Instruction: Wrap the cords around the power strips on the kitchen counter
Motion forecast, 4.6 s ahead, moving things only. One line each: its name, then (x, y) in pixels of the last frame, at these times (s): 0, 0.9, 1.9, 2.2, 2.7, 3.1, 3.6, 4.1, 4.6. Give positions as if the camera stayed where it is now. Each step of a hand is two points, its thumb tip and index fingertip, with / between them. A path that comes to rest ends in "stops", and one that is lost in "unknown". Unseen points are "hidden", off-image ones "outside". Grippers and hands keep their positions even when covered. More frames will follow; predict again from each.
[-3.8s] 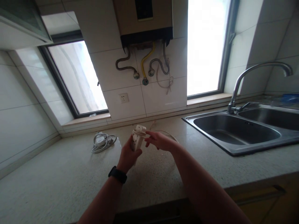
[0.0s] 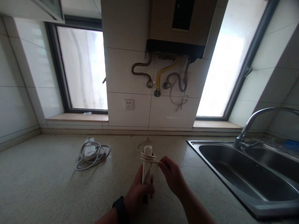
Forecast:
white power strip with cord: (147, 170) (154, 197) (156, 165) (153, 174) (151, 176) (149, 188) (154, 200) (157, 180) (154, 184)
left hand: (153, 190)/(152, 171) (149, 213)/(170, 205) (153, 182)/(152, 158) (155, 193)/(153, 161) (152, 198)/(150, 162) (155, 210)/(159, 184) (157, 213)/(171, 197) (160, 190)/(151, 163) (160, 198)/(155, 173)
right hand: (158, 162)/(162, 169) (162, 181)/(156, 171) (154, 169)/(155, 156) (157, 179)/(155, 157) (161, 173)/(155, 162) (163, 176)/(158, 165) (162, 180)/(155, 173) (157, 179)/(155, 164) (158, 184)/(153, 170)

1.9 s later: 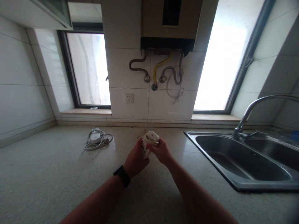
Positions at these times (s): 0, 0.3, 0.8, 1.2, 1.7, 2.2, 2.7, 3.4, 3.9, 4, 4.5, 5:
white power strip with cord: (148, 145) (144, 151) (143, 152) (140, 159) (143, 166) (147, 154) (144, 157) (142, 168) (143, 163) (144, 158) (140, 145) (131, 151)
left hand: (146, 159)/(145, 139) (145, 165)/(145, 141) (143, 168)/(144, 143) (142, 173)/(149, 157) (142, 171)/(157, 166) (150, 162)/(143, 143) (149, 167)/(147, 151) (140, 174)/(147, 169) (141, 164)/(151, 158) (144, 162)/(149, 149) (143, 153)/(142, 143) (133, 140)/(135, 143)
right hand: (145, 147)/(148, 138) (147, 153)/(147, 139) (150, 149)/(147, 142) (151, 150)/(150, 144) (150, 152)/(146, 149) (146, 151)/(146, 142) (146, 155)/(144, 147) (150, 172)/(144, 148) (150, 165)/(147, 147) (148, 162)/(147, 145) (143, 154)/(148, 141) (150, 156)/(154, 158)

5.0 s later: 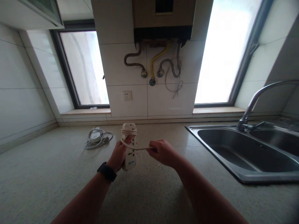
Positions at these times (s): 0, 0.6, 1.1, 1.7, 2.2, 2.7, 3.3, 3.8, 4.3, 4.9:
white power strip with cord: (130, 147) (133, 153) (135, 157) (132, 162) (143, 208) (145, 205) (151, 210) (145, 162) (142, 163) (150, 186)
left hand: (132, 136)/(135, 139) (123, 137)/(141, 144) (132, 140)/(145, 150) (122, 141)/(144, 155) (145, 185)/(143, 209) (148, 179)/(147, 203) (147, 192)/(146, 203) (147, 159)/(154, 158) (144, 166)/(152, 159) (151, 211)/(150, 190)
right hand: (149, 151)/(154, 153) (152, 146)/(161, 146) (158, 137)/(166, 140) (155, 151)/(159, 150) (145, 154)/(145, 157) (139, 179)/(133, 176) (136, 176)/(134, 172) (157, 137)/(157, 136) (170, 131)/(170, 130) (157, 130)/(159, 131)

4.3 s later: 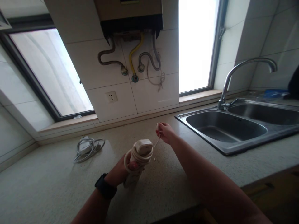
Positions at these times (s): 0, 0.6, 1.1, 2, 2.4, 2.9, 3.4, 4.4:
white power strip with cord: (137, 162) (147, 182) (142, 191) (137, 189) (140, 177) (140, 167) (144, 168) (143, 168)
left hand: (137, 165)/(145, 156) (150, 206)/(147, 186) (142, 206)/(144, 188) unknown
right hand: (160, 124)/(160, 123) (146, 126)/(148, 127) (130, 172)/(122, 164) (135, 179)/(124, 172) (137, 166)/(130, 161) (137, 155)/(131, 149) (137, 150)/(137, 151) (137, 151)/(134, 148)

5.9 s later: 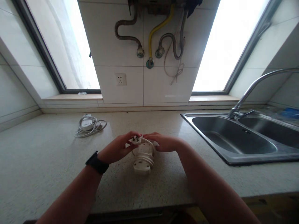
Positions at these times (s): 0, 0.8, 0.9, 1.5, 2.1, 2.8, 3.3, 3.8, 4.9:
white power strip with cord: (144, 156) (145, 156) (145, 156) (145, 148) (146, 144) (150, 126) (152, 120) (151, 119) (142, 129)
left hand: (138, 146)/(141, 138) (138, 146)/(142, 133) (138, 147)/(143, 134) (138, 145)/(138, 140) (134, 138)/(137, 134) (139, 142)/(141, 144) (133, 135)/(134, 142) (130, 134)/(132, 142) (142, 144)/(144, 140)
right hand: (155, 149)/(141, 140) (152, 154)/(143, 146) (151, 154)/(143, 146) (151, 144)/(146, 140) (151, 136)/(146, 128) (149, 134)/(150, 131) (150, 128)/(152, 125) (150, 128)/(152, 127) (145, 137)/(144, 121)

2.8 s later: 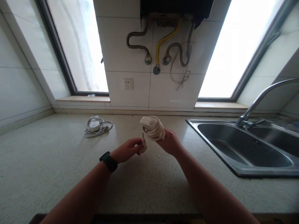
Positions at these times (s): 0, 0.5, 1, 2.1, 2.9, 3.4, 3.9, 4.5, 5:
white power strip with cord: (156, 130) (158, 124) (156, 124) (147, 132) (147, 141) (146, 143) (145, 144) (147, 145) (147, 141)
left hand: (145, 146)/(147, 148) (138, 138)/(139, 145) (136, 137)/(137, 145) (147, 148)/(149, 144) (143, 140)/(146, 134) (142, 141)/(145, 131) (142, 140)/(145, 132) (145, 142)/(149, 137) (144, 142)/(143, 140)
right hand: (155, 138)/(156, 135) (155, 132)/(157, 129) (155, 132)/(158, 131) (151, 141)/(150, 125) (148, 141)/(147, 129) (148, 139)/(144, 130) (146, 150)/(143, 138) (145, 146)/(146, 134) (143, 146)/(147, 130)

